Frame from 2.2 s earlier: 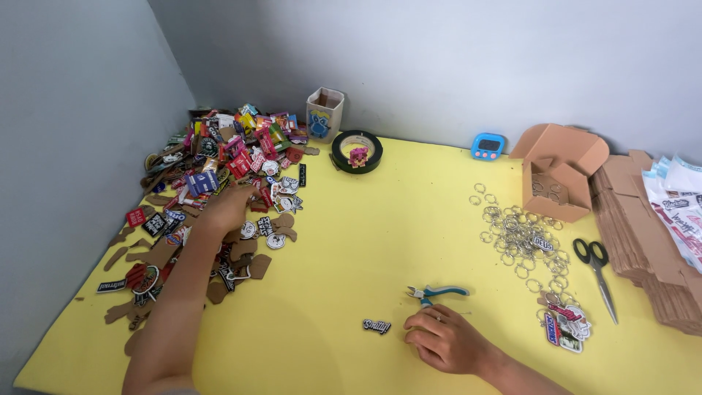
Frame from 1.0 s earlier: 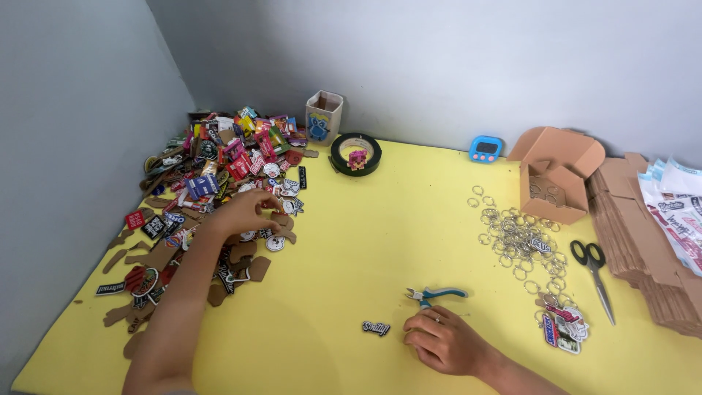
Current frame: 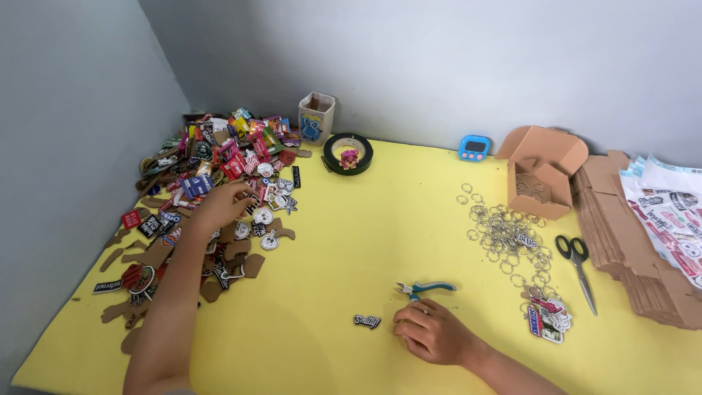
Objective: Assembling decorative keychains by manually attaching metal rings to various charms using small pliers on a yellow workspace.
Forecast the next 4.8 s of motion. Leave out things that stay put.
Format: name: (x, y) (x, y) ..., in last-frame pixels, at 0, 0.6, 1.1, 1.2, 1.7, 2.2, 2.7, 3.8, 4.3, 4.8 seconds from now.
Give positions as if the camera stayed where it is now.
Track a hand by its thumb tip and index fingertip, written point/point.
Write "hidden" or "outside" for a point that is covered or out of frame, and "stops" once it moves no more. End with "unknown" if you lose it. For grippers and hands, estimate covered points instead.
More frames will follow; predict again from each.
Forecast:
black-and-white lettered charm: (251, 202) (391, 255) (395, 259) (396, 259) (395, 262) (394, 262) (395, 262) (398, 258) (400, 261) (403, 266)
small teal-handled pliers: (417, 291) (417, 291) (417, 291) (417, 291) (417, 291) (417, 291) (417, 291) (417, 291) (432, 283) (470, 264)
left hand: (254, 200)/(257, 196) (391, 255)/(395, 248) (392, 264)/(397, 255) (391, 262)/(397, 256) (388, 260)/(393, 261) (388, 260)/(392, 261) (388, 260)/(391, 261) (391, 258)/(396, 256) (392, 260)/(396, 259) (398, 261)/(397, 267)
right hand: (402, 331)/(399, 333) (405, 328)/(401, 330) (456, 313)/(453, 305) (455, 318)/(450, 308) (456, 307)/(459, 309) (466, 304)/(468, 314) (484, 311)/(467, 317) (455, 305)/(459, 307) (435, 295)/(439, 297) (437, 293)/(431, 295)

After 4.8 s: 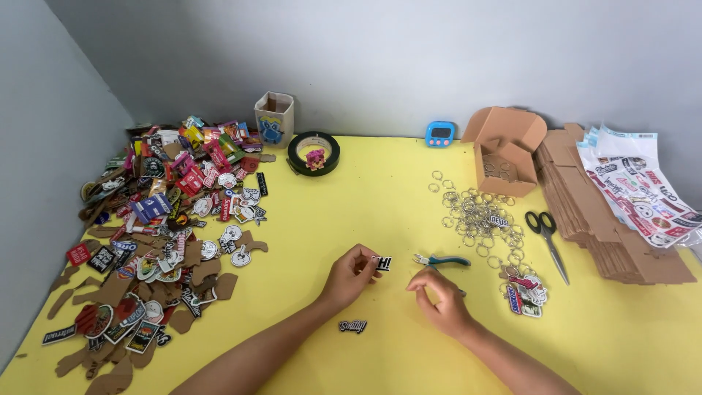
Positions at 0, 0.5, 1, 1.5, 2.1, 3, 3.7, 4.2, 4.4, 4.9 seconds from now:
thin metal pin: hidden (396, 268) (394, 268) hidden hidden hidden hidden hidden hidden (420, 281)
right hand: (418, 286)/(411, 290) (406, 268)/(399, 265) (395, 268)/(397, 268) (397, 266)/(398, 267) (390, 271)/(389, 266) (391, 273)/(393, 270) (397, 268)/(399, 268) (404, 271)/(403, 271) (409, 278)/(410, 274) (466, 239)/(463, 238)

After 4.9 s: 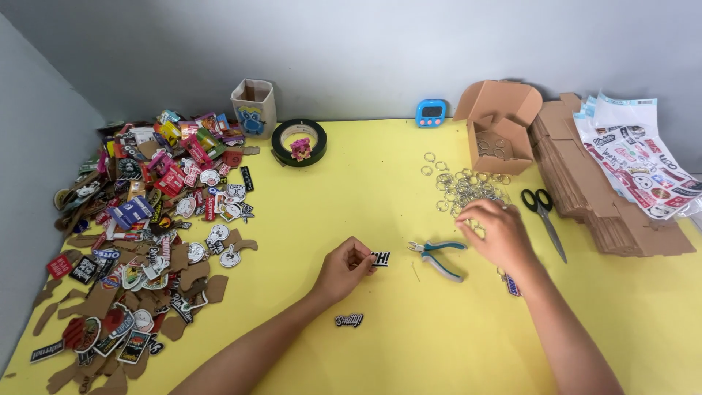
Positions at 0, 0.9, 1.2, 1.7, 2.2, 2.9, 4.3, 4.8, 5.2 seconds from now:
black-and-white lettered charm: (380, 259) (380, 261) (383, 274) stops
small teal-handled pliers: (430, 251) (430, 251) (430, 251) (430, 251) (430, 251) (430, 251) (414, 282) (409, 286) (409, 286)
metal key ring with chain: hidden (480, 206) (444, 228) (412, 257) (404, 263) hidden hidden hidden (392, 288)
left hand: (373, 259)/(370, 257) (372, 261)/(374, 251) (377, 273)/(376, 270) (394, 286)/(393, 277) (394, 283)/(390, 280) (383, 270)/(385, 270) (384, 270)/(370, 255) (389, 277)/(379, 268) (387, 277)/(386, 279)
right hand: (462, 225)/(459, 223) (489, 218)/(485, 218) (455, 229)/(449, 234) (413, 260)/(405, 263) (405, 266)/(402, 266) (407, 270)/(404, 263) (406, 282)/(410, 276) (403, 289)/(408, 287) (405, 287)/(410, 290)

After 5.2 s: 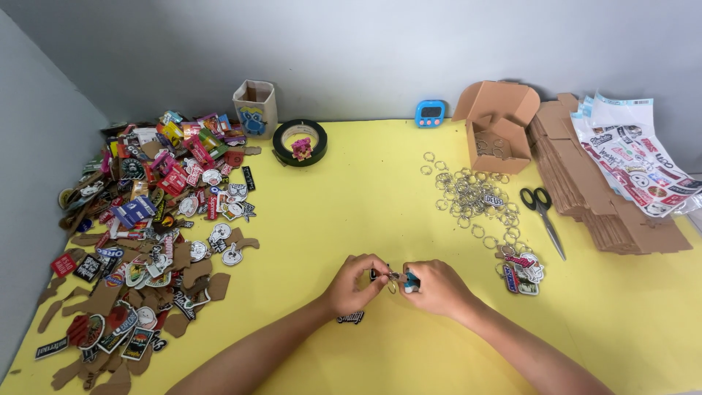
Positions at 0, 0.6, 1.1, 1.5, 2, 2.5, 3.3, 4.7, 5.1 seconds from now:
small teal-handled pliers: (409, 281) (406, 283) (405, 283) (405, 284) (403, 284) (406, 281) (435, 247) stops
metal key ring with chain: (393, 286) (367, 285) (368, 284) (368, 285) (368, 290) (369, 288) hidden hidden hidden
left hand: (388, 275)/(387, 277) (384, 276)/(379, 291) (383, 280)/(376, 290) (382, 279)/(373, 291) (379, 281)/(371, 293) (385, 283)/(374, 294) (385, 268)/(391, 280) (392, 275)/(389, 255) (391, 275)/(389, 263)
right hand: (406, 285)/(411, 288) (403, 290)/(410, 291) (402, 289)/(407, 292) (402, 288)/(407, 291) (402, 292)/(403, 286) (411, 271)/(407, 269) (404, 268)/(400, 255) (393, 270)/(400, 255) (389, 279)/(392, 260)

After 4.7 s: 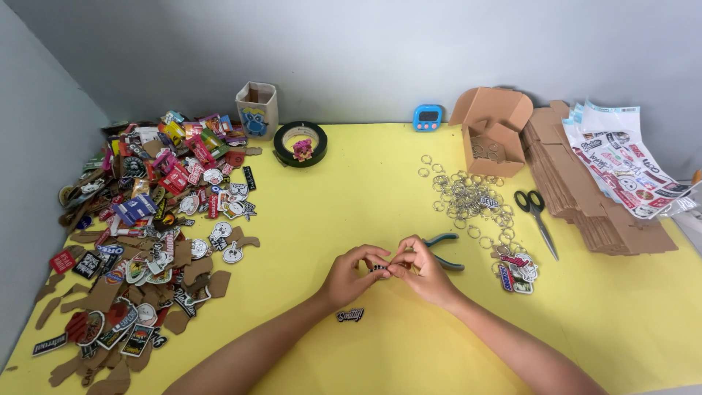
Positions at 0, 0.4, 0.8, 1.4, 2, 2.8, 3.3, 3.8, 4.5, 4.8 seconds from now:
left hand: (389, 273)/(387, 254) (388, 274)/(387, 262) (385, 264)/(381, 259) (383, 265)/(382, 258) (377, 275)/(376, 263) (379, 272)/(375, 266) stops

